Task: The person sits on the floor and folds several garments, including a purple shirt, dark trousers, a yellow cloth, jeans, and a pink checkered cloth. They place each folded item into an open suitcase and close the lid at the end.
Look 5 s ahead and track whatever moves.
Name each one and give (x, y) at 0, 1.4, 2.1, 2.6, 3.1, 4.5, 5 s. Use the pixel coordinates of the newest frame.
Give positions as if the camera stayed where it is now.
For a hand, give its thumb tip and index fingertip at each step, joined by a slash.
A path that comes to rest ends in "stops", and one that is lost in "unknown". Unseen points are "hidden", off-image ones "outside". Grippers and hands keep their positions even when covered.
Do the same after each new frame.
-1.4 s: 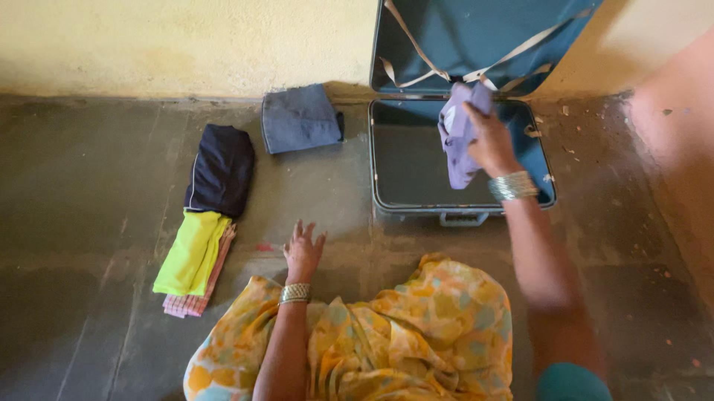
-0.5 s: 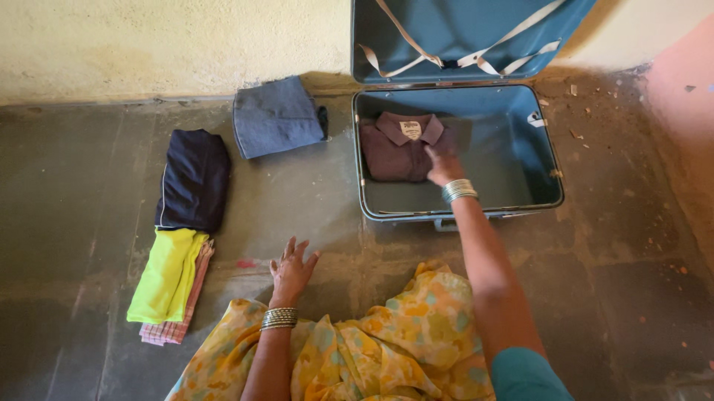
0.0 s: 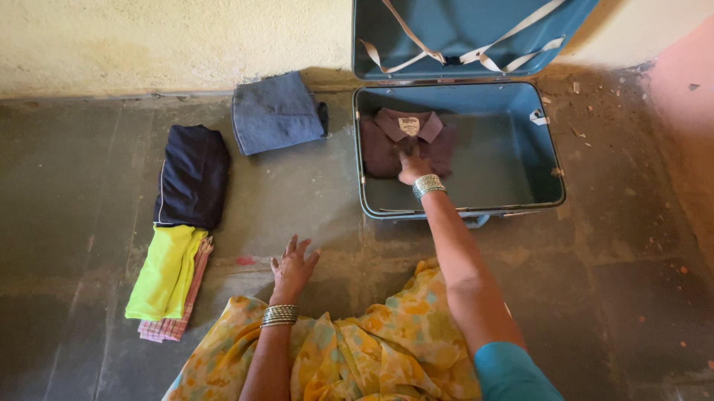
navy shorts with white piping: (193, 176) (193, 176) (193, 176) (193, 176) (193, 176) (187, 173) (213, 192)
left hand: (318, 254)/(307, 240) (307, 249)/(297, 238) (181, 267)/(147, 252) (143, 263)/(149, 266) (161, 273)/(148, 259) (205, 241)/(198, 231) (257, 240)/(253, 229)
right hand: (406, 174)/(396, 145) (337, 290)/(336, 278) (335, 281)/(333, 266) (336, 286)/(332, 266) (337, 288)/(332, 265) (336, 285)/(332, 264) (330, 289)/(329, 264)

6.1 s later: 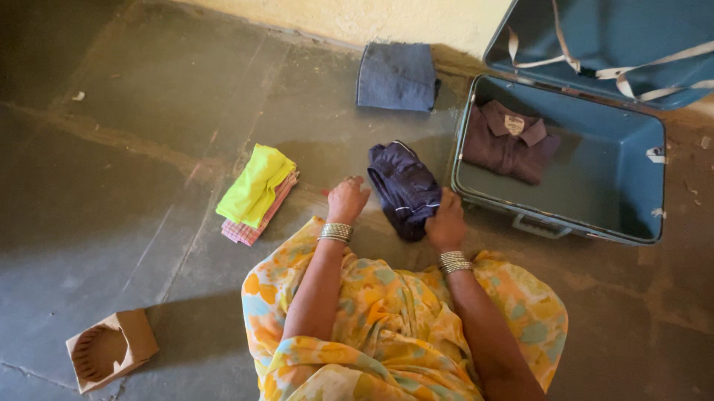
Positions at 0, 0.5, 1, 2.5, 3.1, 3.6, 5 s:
navy shorts with white piping: (404, 189) (400, 197) (409, 224) (509, 317) (480, 253) (449, 242) (385, 211)
left hand: (368, 190)/(362, 182) (378, 207)/(369, 174) (403, 223)/(401, 185) (465, 320)/(460, 306) (413, 223)/(454, 203) (386, 219)/(404, 215) (405, 171)/(376, 135)
right hand: (431, 217)/(447, 191) (406, 216)/(404, 206) (419, 240)/(426, 211) (606, 322)/(622, 320) (584, 218)/(597, 212) (549, 225)/(527, 227) (437, 226)/(445, 222)

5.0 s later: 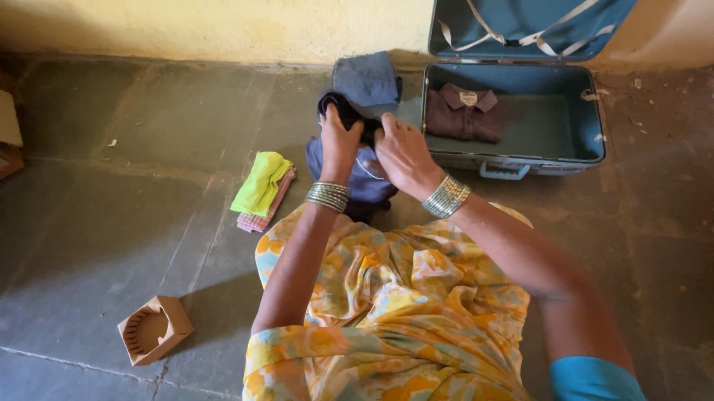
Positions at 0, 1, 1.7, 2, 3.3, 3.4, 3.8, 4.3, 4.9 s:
navy shorts with white piping: (353, 162) (386, 172) (393, 172) (403, 155) (345, 154) (345, 154) (349, 164) (350, 165) (359, 167)
left hand: (359, 123)/(333, 102) (379, 149)/(376, 130) (362, 170)/(361, 160) (342, 197)/(337, 189) (326, 182)/(325, 169) (334, 188)/(334, 173) (357, 202)/(363, 191) (354, 192)/(352, 180) (304, 176)/(285, 169)
right hand: (383, 146)/(387, 141) (414, 155)/(404, 94) (386, 138)/(407, 123) (415, 111)/(424, 92) (380, 201)/(379, 198) (379, 201)/(377, 198) (396, 207)/(394, 202) (390, 210)/(397, 185) (390, 201)/(387, 184)

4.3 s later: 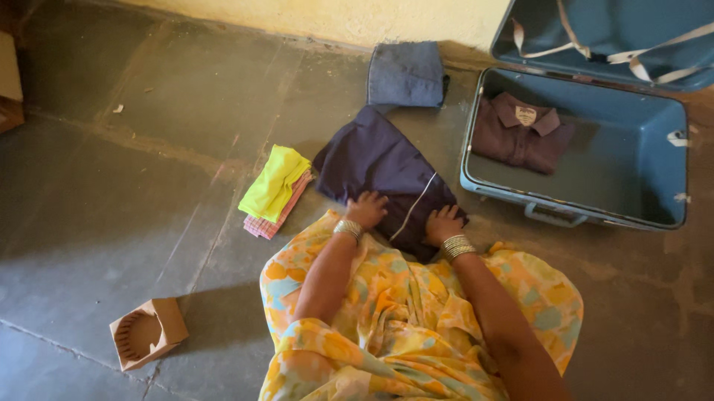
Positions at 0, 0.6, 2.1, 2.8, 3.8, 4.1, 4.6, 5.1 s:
navy shorts with white piping: (385, 180) (395, 185) (397, 185) (400, 184) (401, 187) (399, 183) (397, 183) (397, 192)
left hand: (386, 213)/(386, 198) (331, 186)/(312, 176) (368, 208)/(360, 186) (328, 182)/(330, 180) (342, 187)/(337, 175) (318, 166)/(319, 162) (349, 194)/(365, 181) (336, 186)/(332, 187)
right hand: (425, 239)/(436, 210) (427, 232)/(426, 210) (411, 224)/(408, 217) (402, 236)/(407, 222) (409, 217)/(418, 220) (405, 221)/(413, 220) (404, 231)/(408, 220) (406, 227)/(413, 227)

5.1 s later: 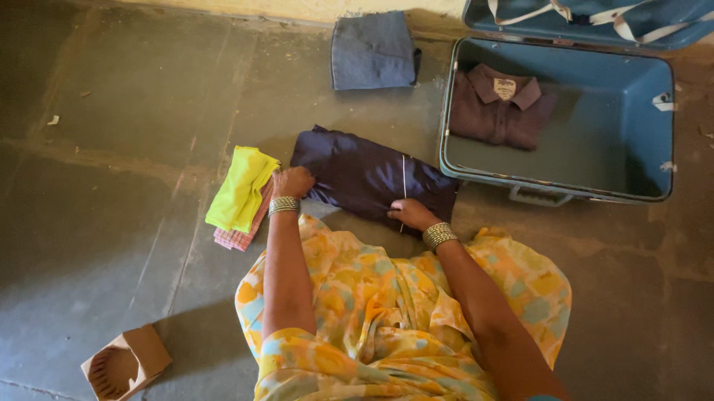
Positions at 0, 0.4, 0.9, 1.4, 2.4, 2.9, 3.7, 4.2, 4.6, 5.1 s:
navy shorts with white piping: (375, 178) (372, 177) (373, 179) (371, 174) (351, 168) (350, 164) (353, 168) (375, 197) stops
left hand: (309, 178)/(306, 180) (326, 169)/(323, 171) (326, 177)/(312, 161) (350, 187)/(317, 161) (305, 144)/(325, 153) (327, 150)/(311, 150) (310, 163)/(302, 145) (345, 188)/(331, 188) (344, 187)/(339, 176) (344, 172)/(316, 164)
right hand: (387, 214)/(394, 213) (388, 210)/(394, 208) (436, 194)/(457, 189) (427, 203)/(434, 193) (356, 140)/(353, 140) (363, 173)/(360, 160) (374, 198)/(371, 184) (399, 181)/(407, 174) (404, 168)/(408, 159) (386, 188)/(389, 168)

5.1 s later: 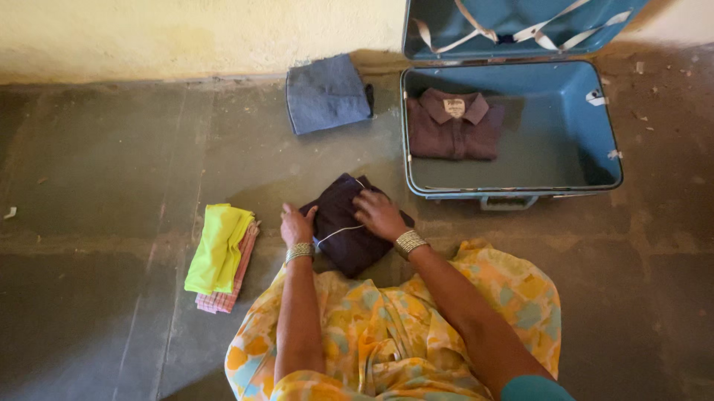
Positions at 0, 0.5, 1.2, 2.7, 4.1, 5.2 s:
navy shorts with white piping: (351, 225) (355, 229) (347, 213) (367, 213) (437, 136) (448, 162)
left hand: (316, 207)/(287, 204) (326, 214)/(314, 217) (331, 223)/(324, 204) (339, 200)/(336, 200) (378, 243)/(362, 225) (365, 232)/(354, 213)
right hand: (359, 216)/(358, 196) (367, 212)/(368, 199) (369, 224)/(370, 186) (383, 212)/(376, 189) (457, 153)/(462, 139) (363, 238)/(364, 224)

